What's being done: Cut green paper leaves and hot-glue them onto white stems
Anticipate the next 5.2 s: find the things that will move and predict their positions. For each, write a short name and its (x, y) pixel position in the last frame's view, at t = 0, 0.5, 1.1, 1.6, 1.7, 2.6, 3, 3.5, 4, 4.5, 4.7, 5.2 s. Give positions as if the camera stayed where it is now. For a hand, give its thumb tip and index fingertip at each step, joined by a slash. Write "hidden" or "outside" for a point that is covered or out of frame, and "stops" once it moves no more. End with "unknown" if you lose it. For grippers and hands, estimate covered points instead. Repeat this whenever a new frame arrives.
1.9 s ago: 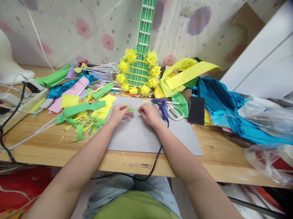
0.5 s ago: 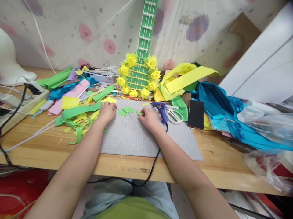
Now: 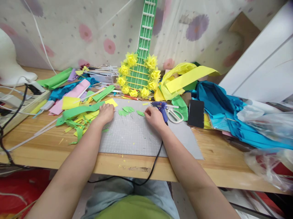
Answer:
blue hot glue gun: (162, 108) (162, 108) (162, 108) (162, 108) (162, 108) (162, 108) (161, 106) (157, 103) (155, 105) (152, 108) (152, 108) (150, 109)
small green paper leaf: hidden hidden hidden hidden (132, 111) (139, 113) (139, 113) (132, 106) stops
left hand: (114, 110)/(114, 111) (115, 112)/(115, 112) (113, 112)/(114, 113) (120, 107)/(121, 106) (130, 112)/(131, 109) (142, 114)/(140, 111) (140, 114)/(139, 113) (135, 107)/(131, 108) (134, 105)/(130, 108) (133, 107)/(132, 107) stops
right hand: (146, 113)/(145, 114) (146, 114)/(145, 115) (146, 114)/(144, 115) (146, 113)/(144, 113) (142, 113)/(142, 112) (159, 111)/(164, 112) (156, 109)/(159, 109) (152, 106)/(151, 107) (150, 108)/(151, 113) (147, 111)/(149, 114) stops

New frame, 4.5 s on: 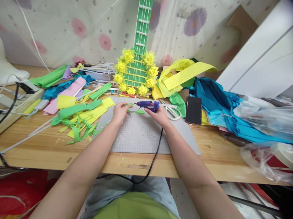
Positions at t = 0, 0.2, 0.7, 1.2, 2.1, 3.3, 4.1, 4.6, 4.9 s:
blue hot glue gun: (150, 105) (149, 106) (148, 107) (153, 105) (158, 104) stops
small green paper leaf: (130, 105) (131, 106) (131, 106) (131, 106) (136, 110) stops
left hand: (131, 105)/(130, 105) (131, 104)/(131, 106) (131, 104)/(131, 106) (132, 104)/(131, 106) (136, 110)/(132, 98) (135, 107)/(134, 108) (136, 107)/(135, 108) (137, 106)/(136, 111) (137, 106)/(136, 111)
right hand: (145, 109)/(147, 111) (144, 110)/(146, 111) (143, 110)/(145, 112) (148, 108)/(150, 109) (142, 107)/(141, 106) (145, 109)/(144, 111) stops

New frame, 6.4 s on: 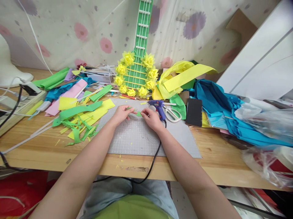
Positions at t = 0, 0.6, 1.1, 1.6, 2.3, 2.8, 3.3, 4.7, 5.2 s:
small green paper leaf: (138, 113) (131, 108) hidden hidden hidden hidden hidden hidden hidden
left hand: (136, 108)/(135, 110) (118, 98)/(118, 100) (117, 97)/(117, 101) (123, 103)/(125, 100) (128, 99)/(128, 100) (122, 97)/(123, 98) (102, 94)/(108, 92) (99, 112)/(98, 113) (130, 116)/(129, 116)
right hand: (142, 114)/(142, 115) (140, 114)/(139, 116) (135, 116)/(137, 117) (138, 116)/(139, 116) (140, 117)/(140, 119) (140, 116)/(140, 118) (148, 111)/(144, 112) (141, 112)/(142, 118) (139, 113)/(140, 119)

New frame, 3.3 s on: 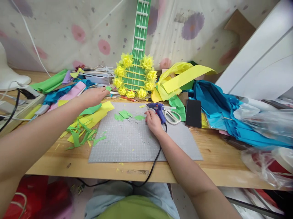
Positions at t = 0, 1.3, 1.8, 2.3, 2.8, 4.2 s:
white-handled scissors: (170, 114) (170, 114) (170, 114) (170, 114) (169, 115) (136, 122)
thin white stem stick: (108, 78) hidden hidden hidden hidden (124, 112)
left hand: (101, 97)/(107, 95) (98, 115)/(98, 116) (130, 119)/(129, 119) (122, 120)/(124, 123) (118, 119)/(118, 121) (118, 111)/(119, 112)
right hand: (147, 113)/(144, 114) (141, 114)/(142, 120) (139, 116)/(140, 121) (166, 122)/(169, 126) (170, 119)/(174, 120) (133, 128)/(141, 116)

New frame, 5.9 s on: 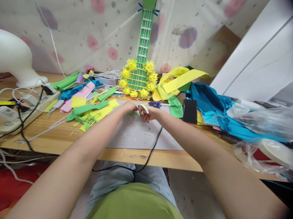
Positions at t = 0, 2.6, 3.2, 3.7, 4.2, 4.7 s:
white-handled scissors: (142, 109) (134, 112) (138, 110) (138, 111) (193, 87) (166, 112)
thin white stem stick: (136, 107) (130, 106) (133, 108) (132, 108) hidden hidden
left hand: (140, 109)/(137, 109) (130, 109)/(132, 109) (134, 110)/(133, 110) (134, 109)/(133, 110) (115, 104)/(116, 103) (110, 102)/(112, 100)
right hand: (139, 114)/(144, 112) (128, 118)/(136, 114) (136, 116)/(140, 114) (135, 117)/(139, 116) (190, 82)/(183, 94) (167, 115)/(173, 112)

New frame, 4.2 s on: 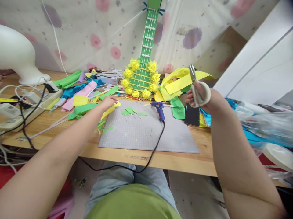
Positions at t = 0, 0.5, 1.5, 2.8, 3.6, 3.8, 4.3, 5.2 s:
blue hot glue gun: (159, 108) (159, 108) (159, 107) (150, 111) (148, 112) (147, 113) (153, 109) (159, 106)
white-handled scissors: (198, 88) (169, 113) (170, 115) stops
small green paper leaf: hidden hidden (137, 107) (133, 110) (132, 110) (131, 110) (132, 109) (127, 106)
left hand: (117, 103)/(117, 102) (112, 101)/(114, 100) (141, 109)/(138, 109) (133, 112)/(132, 109) (133, 113)/(132, 108) (133, 113)/(132, 107) (133, 112)/(132, 107) (128, 108)/(126, 105)
right hand: (194, 83)/(187, 96) (168, 116)/(174, 113) (156, 113)/(160, 111) (146, 115)/(147, 115) (144, 116)/(146, 117) (144, 116)/(146, 119) (150, 111)/(152, 113) (145, 111)/(145, 109)

